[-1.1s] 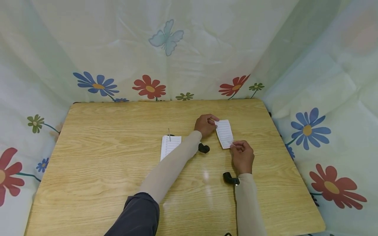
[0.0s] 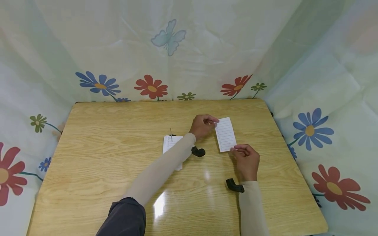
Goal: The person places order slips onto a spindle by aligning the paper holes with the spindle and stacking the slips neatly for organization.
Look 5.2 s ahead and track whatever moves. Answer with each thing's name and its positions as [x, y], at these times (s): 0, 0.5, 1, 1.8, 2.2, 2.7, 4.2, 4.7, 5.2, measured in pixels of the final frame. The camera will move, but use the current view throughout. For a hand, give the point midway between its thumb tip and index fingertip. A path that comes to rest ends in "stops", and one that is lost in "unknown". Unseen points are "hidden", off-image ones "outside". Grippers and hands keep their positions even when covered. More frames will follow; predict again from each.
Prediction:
white lined order slip: [226, 135] [228, 133] [229, 131] [229, 127] [226, 126] [223, 125] [194, 127] [188, 128] [183, 129]
left hand: [226, 123] [227, 121] [229, 118] [227, 114] [225, 112] [220, 110] [192, 110] [187, 111] [181, 112]
right hand: [241, 148] [244, 148] [246, 148] [246, 147] [244, 147] [241, 147] [212, 147] [205, 147] [199, 148]

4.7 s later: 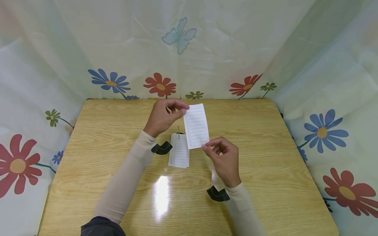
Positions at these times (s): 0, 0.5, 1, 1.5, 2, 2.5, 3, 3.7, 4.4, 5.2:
white lined order slip: [196, 127] [191, 127] [186, 129] [183, 132] [182, 135] [182, 134] [182, 136] [181, 140] [180, 145] [179, 149]
left hand: [195, 110] [190, 110] [186, 112] [185, 115] [186, 117] [186, 117] [185, 118] [185, 122] [184, 128] [183, 133]
right hand: [213, 146] [207, 146] [201, 148] [197, 150] [195, 151] [194, 152] [194, 153] [192, 156] [191, 161] [190, 164]

